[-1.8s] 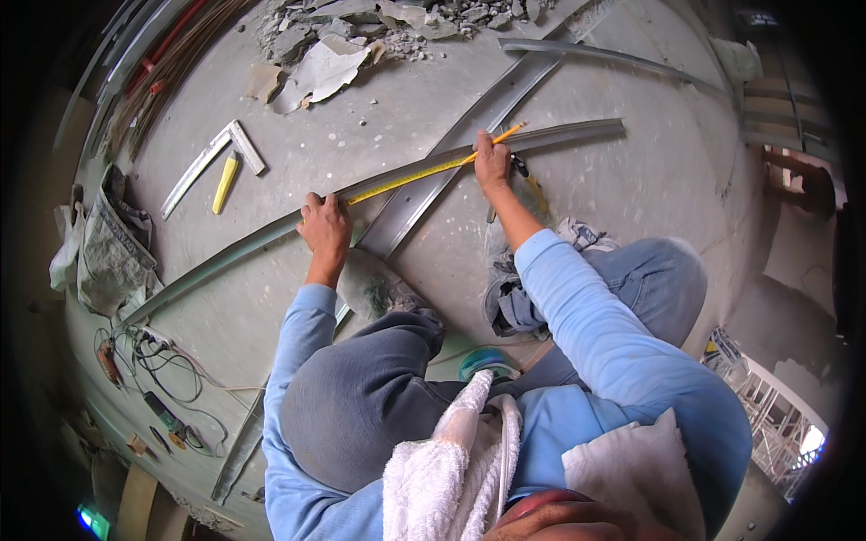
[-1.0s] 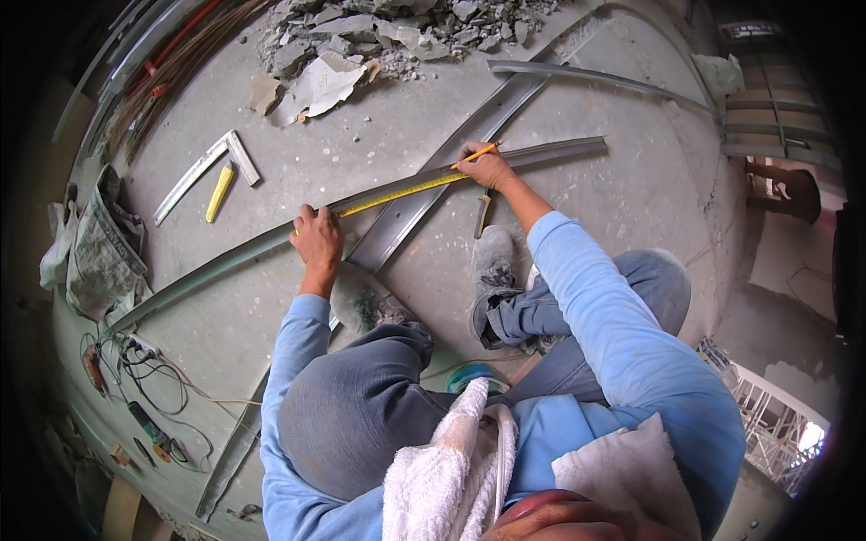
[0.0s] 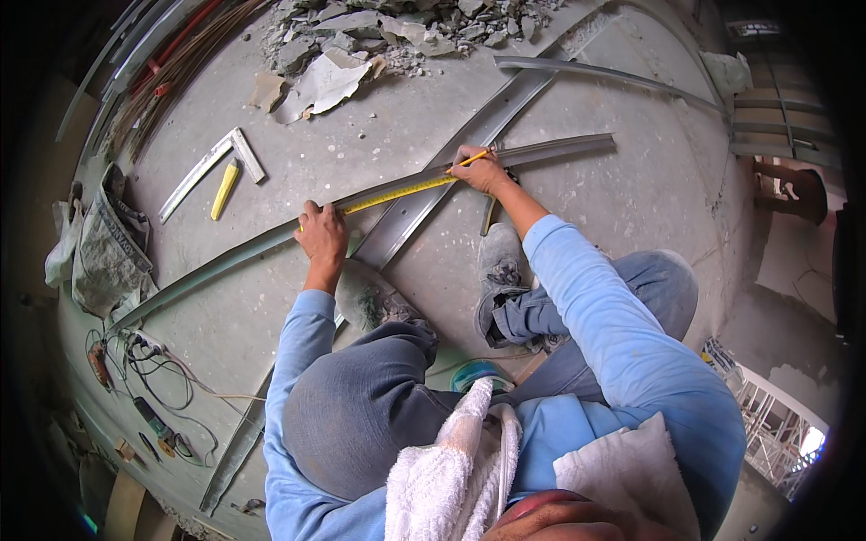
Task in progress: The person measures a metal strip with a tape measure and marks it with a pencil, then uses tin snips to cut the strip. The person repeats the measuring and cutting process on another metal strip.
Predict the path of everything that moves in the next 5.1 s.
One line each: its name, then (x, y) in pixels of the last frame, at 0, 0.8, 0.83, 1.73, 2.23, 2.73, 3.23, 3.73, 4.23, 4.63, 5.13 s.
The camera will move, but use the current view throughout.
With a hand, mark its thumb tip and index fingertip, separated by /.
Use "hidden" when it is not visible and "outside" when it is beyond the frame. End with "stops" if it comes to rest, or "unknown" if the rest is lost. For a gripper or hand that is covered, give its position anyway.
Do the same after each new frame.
yellow pencil: (471, 160) (488, 149) (488, 149) (472, 157) (464, 157) (461, 162) (454, 162) (450, 161) (460, 161) stops
right hand: (450, 171)/(458, 168) (463, 159)/(470, 160) (463, 159)/(470, 159) (450, 168)/(457, 165) (447, 169)/(452, 165) (441, 172)/(449, 170) (435, 176)/(441, 172) (434, 176)/(437, 172) (441, 173)/(448, 171) stops

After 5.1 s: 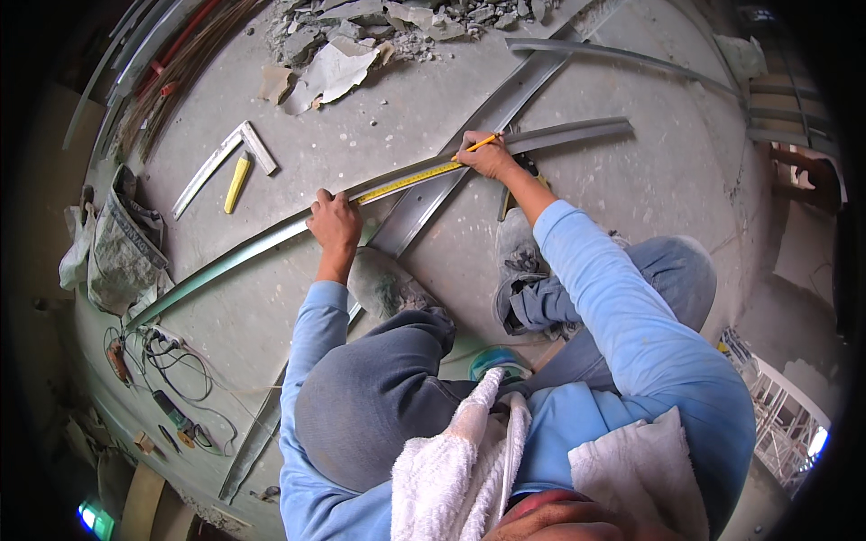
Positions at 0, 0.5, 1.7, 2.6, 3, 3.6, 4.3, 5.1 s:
long narrow metal strip: (384, 180) (387, 181) (398, 169) (397, 168) (395, 170) stops
yellow pencil: (478, 145) (478, 145) (488, 122) (496, 150) (507, 149) (499, 127) (481, 134) (480, 135)
left hand: (351, 203)/(344, 202) (349, 207)/(345, 204) (343, 221)/(336, 219) (348, 199)/(343, 197) stops
right hand: (456, 156)/(465, 155) (458, 159)/(467, 156) (499, 127)/(494, 122) (468, 147)/(470, 154) (485, 144)/(482, 153) (487, 105)/(481, 137) (465, 144)/(469, 141) (462, 144)/(469, 141)

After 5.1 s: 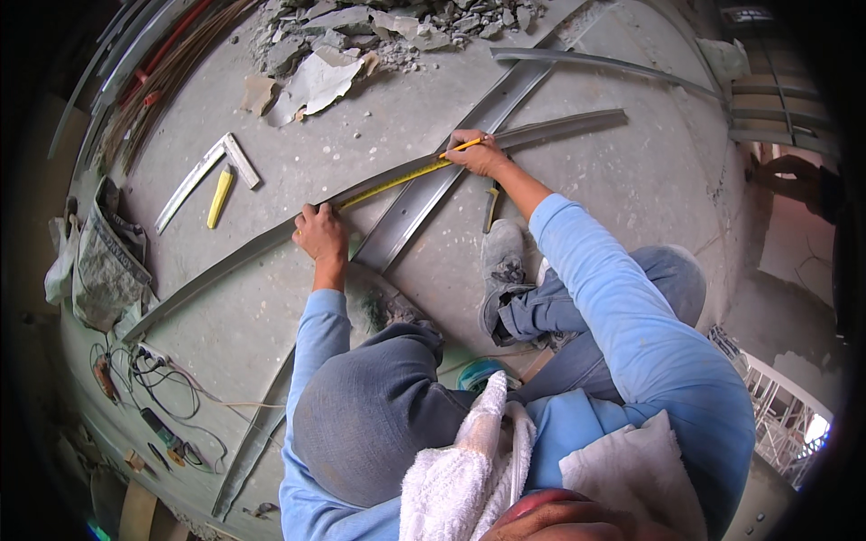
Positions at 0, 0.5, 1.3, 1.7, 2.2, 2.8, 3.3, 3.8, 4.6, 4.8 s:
yellow pencil: (464, 146) (465, 146) (433, 156) (431, 161) (432, 161) (432, 161) (435, 149) (507, 155) (472, 176) (467, 177)
right hand: (446, 155)/(454, 152) (448, 156)/(455, 154) (416, 166)/(423, 162) (414, 170)/(421, 166) (414, 170)/(423, 166) (413, 169)/(423, 166) (415, 155)/(423, 155) (479, 155)/(479, 158) (450, 181)/(446, 183) (442, 184)/(439, 186)

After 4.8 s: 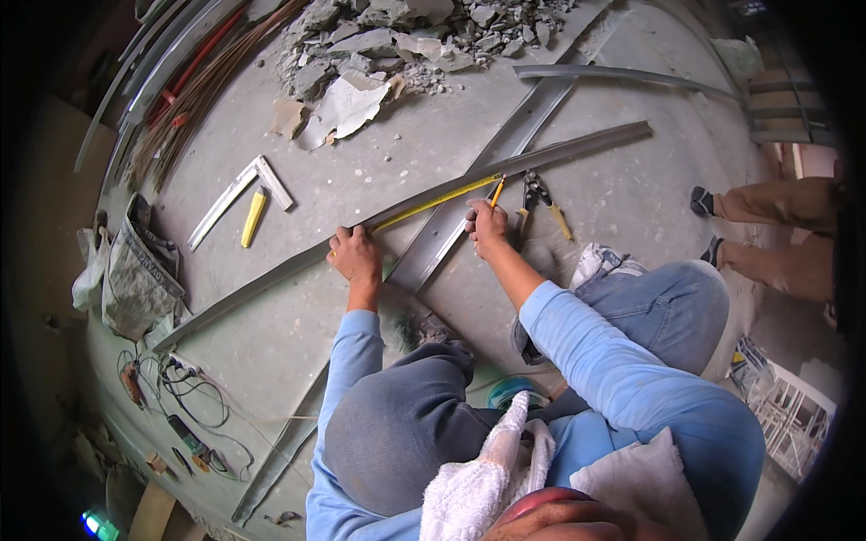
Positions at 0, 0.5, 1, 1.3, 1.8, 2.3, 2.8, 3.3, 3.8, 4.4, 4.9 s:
yellow tape measure: (419, 208) (421, 204) (420, 206) (419, 211) (417, 213) (391, 222) (390, 219) (386, 222) (380, 224) stops
yellow pencil: (497, 193) (497, 192) (498, 185) (509, 177) (532, 174) (534, 167) (549, 156) (497, 153) (459, 179) (452, 183) (452, 184)
left hand: (367, 233)/(362, 231) (367, 229)/(362, 228) (367, 231)/(361, 230) (366, 236)/(361, 234) (360, 240)/(354, 238) (335, 251)/(329, 248) stops
right hand: (472, 201)/(470, 203) (471, 201)/(471, 205) (474, 188)/(473, 190) (490, 174)/(486, 180) (513, 168)/(504, 177) (507, 166)/(508, 169) (529, 156)/(521, 162) (462, 154)/(466, 157) (439, 189)/(443, 184) (436, 194)/(438, 190) (435, 195)/(439, 190)

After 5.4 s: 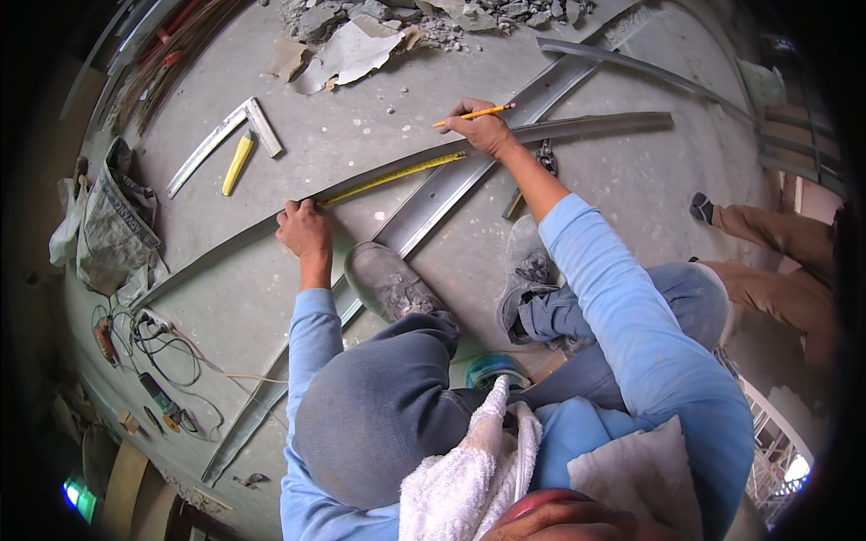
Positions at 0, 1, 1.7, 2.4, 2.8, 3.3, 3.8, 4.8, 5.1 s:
long narrow metal strip: (398, 165) (366, 176) (366, 180) (364, 177) (366, 177) (374, 175) (403, 170) stops
yellow tape measure: (382, 180) (359, 189) (359, 193) (358, 190) (361, 187) (374, 189) stops
yellow pencil: (476, 114) (419, 157) (420, 163) (422, 159) (425, 147) (427, 141) (492, 120) (477, 119) (464, 123)
right hand: (445, 125)/(449, 127) (401, 166)/(409, 160) (403, 172)/(412, 165) (401, 168)/(412, 162) (411, 153)/(409, 147) (443, 143)/(439, 140) (504, 130)/(501, 121) (458, 113)/(459, 129) (436, 120)/(446, 137)

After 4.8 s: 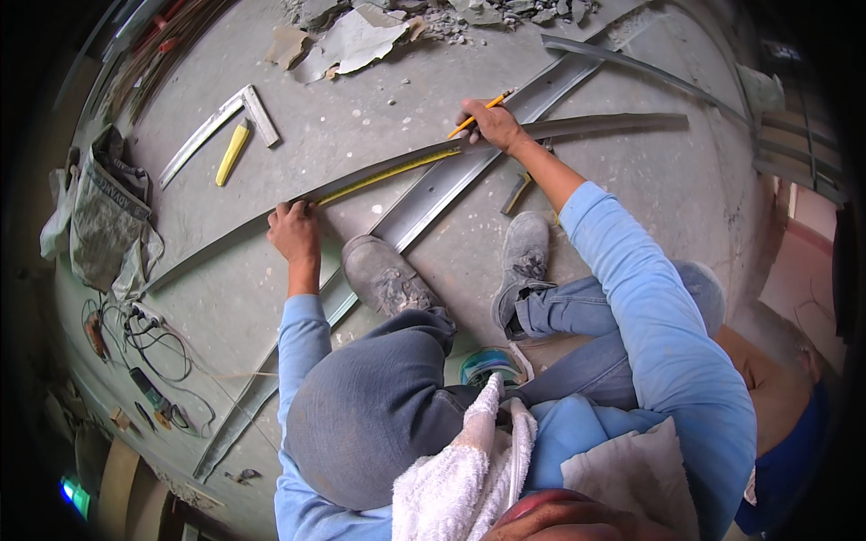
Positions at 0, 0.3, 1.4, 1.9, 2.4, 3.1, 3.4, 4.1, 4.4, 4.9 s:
long narrow metal strip: (401, 160) (399, 160) (386, 164) (375, 168) (371, 169) (372, 169) (371, 169) (422, 155) stops
yellow tape measure: (375, 179) (374, 178) (363, 181) (358, 184) (353, 185) (354, 185) (353, 186) (303, 242) stops
yellow pencil: (479, 114) (466, 121) (437, 153) (418, 161) (386, 176) (385, 179) (387, 177) (486, 118) (456, 196) (492, 243)
left hand: (312, 206)/(303, 204) (311, 205)/(304, 204) (314, 204)/(306, 204) (315, 203)/(307, 203) (315, 202)/(308, 202) (315, 202)/(308, 202) (316, 203)/(308, 203) (326, 241)/(294, 213) (323, 239)/(296, 220) (329, 224)/(303, 205)
right hand: (461, 107)/(460, 123) (439, 113)/(447, 131) (433, 151)/(443, 146) (424, 154)/(432, 149) (395, 167)/(403, 159) (395, 167)/(405, 161) (394, 167)/(404, 161) (451, 120)/(451, 121) (426, 192)/(432, 196) (497, 180)/(550, 163)

